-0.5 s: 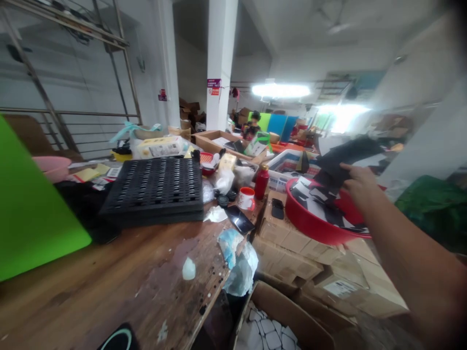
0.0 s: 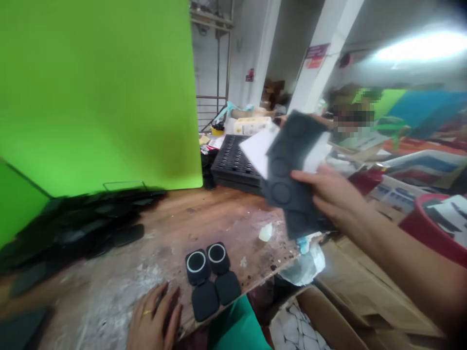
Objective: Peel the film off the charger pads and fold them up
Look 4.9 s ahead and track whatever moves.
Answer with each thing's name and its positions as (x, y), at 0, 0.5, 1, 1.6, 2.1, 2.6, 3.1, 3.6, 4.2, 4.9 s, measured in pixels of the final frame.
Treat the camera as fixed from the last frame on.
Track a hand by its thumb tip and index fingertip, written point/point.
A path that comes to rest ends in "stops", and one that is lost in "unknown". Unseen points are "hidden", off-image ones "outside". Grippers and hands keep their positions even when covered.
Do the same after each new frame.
bunch of black and white adhesive sheets: (290, 170) (221, 211) (224, 210) (221, 217) stops
white backing sheet for two pads: hidden hidden hidden (229, 215) (179, 288) (158, 334) (144, 305) (158, 288) (130, 291) (130, 291)
black square cover pad with embossed circle: hidden hidden hidden hidden (167, 276) (147, 329) (198, 236) (122, 324) (183, 327) (220, 251)
black square cover pad with embossed circle: hidden hidden hidden hidden (177, 307) outside (142, 326) (164, 323) (132, 304) (132, 304)
left hand: (179, 306)/(178, 288) (175, 312)/(176, 294) (173, 313)/(178, 294) (173, 312)/(175, 293) (155, 302)/(161, 296) (145, 319)/(151, 314) (118, 319)/(126, 314) (138, 311)/(145, 308) (174, 322)/(179, 328) (213, 308)/(215, 287)
right hand: (289, 174)/(295, 161) (224, 200)/(229, 198) (226, 217)/(238, 206) (233, 206)/(233, 206) (182, 277)/(192, 277) (146, 317)/(140, 321) (203, 234)/(212, 234) (151, 310)/(140, 313) (194, 315)/(193, 290) (222, 257)/(224, 259)

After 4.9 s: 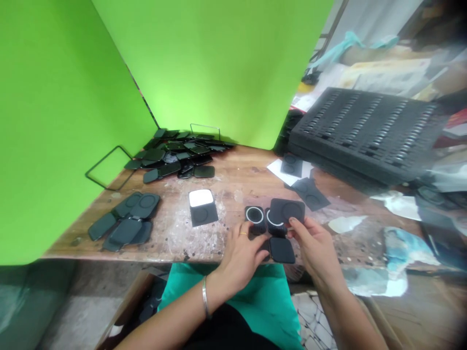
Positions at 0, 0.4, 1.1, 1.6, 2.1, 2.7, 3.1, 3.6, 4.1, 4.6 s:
black folding charger with white ring: (256, 227) (228, 233) (215, 264) (215, 271) (216, 272) stops
black square cover pad with embossed circle: (287, 211) (265, 225) (234, 238) (228, 250) (228, 251) stops
left hand: (263, 252)/(269, 238) (229, 249)/(226, 218) (221, 261)/(227, 248) (220, 269)/(233, 249) (219, 271)/(233, 249) stops
right hand: (290, 218)/(288, 220) (270, 225)/(270, 233) (236, 238)/(234, 237) (228, 249)/(232, 252) (227, 250)/(230, 253) (229, 250)/(232, 253) (227, 251)/(230, 251) stops

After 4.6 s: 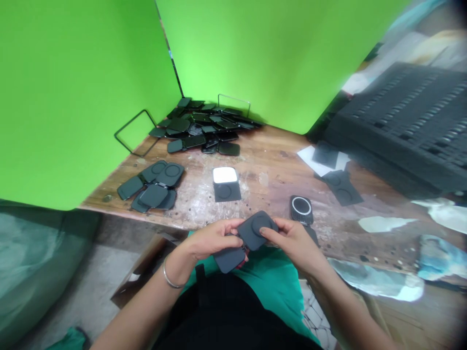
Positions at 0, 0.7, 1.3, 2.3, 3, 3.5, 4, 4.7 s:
black folding charger with white ring: (240, 248) (241, 248) (242, 249) (247, 247) (253, 253) (135, 182) (132, 189) (132, 189)
black square cover pad with embossed circle: (257, 229) (259, 229) (260, 231) (261, 230) (263, 238) hidden hidden hidden
black square cover pad with embossed circle: (227, 192) (227, 192) (227, 192) (227, 192) (227, 192) (227, 192) (224, 195) (225, 203)
left hand: (248, 246)/(259, 228) (249, 246)/(260, 229) (251, 246)/(262, 228) (257, 242)/(266, 226) (259, 242)/(260, 248) (146, 172)/(143, 166) (222, 193)/(216, 179) (230, 207)/(228, 196)
right hand: (258, 228)/(255, 226) (263, 228)/(258, 226) (262, 228)/(260, 229) (267, 230)/(265, 233) (270, 213)/(269, 231) (254, 222)/(255, 232) (231, 202)/(228, 189) (234, 214)/(232, 206)

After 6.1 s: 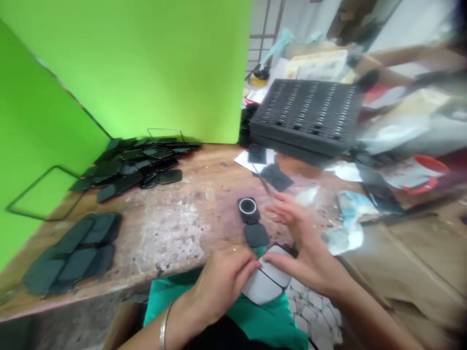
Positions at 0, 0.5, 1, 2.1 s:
black folding charger with white ring: (252, 223) (252, 223) (252, 223) (202, 277)
white backing sheet for two pads: (268, 275) (360, 315) hidden hidden
black square cover pad with embossed circle: (263, 182) (334, 259) (252, 253) (187, 222)
left hand: (254, 259)/(254, 268) (256, 254)/(258, 254) (247, 255)/(245, 259) (197, 273)/(198, 229)
right hand: (268, 249)/(276, 207) (362, 302)/(354, 274) (267, 242)/(265, 246) (209, 255)/(198, 235)

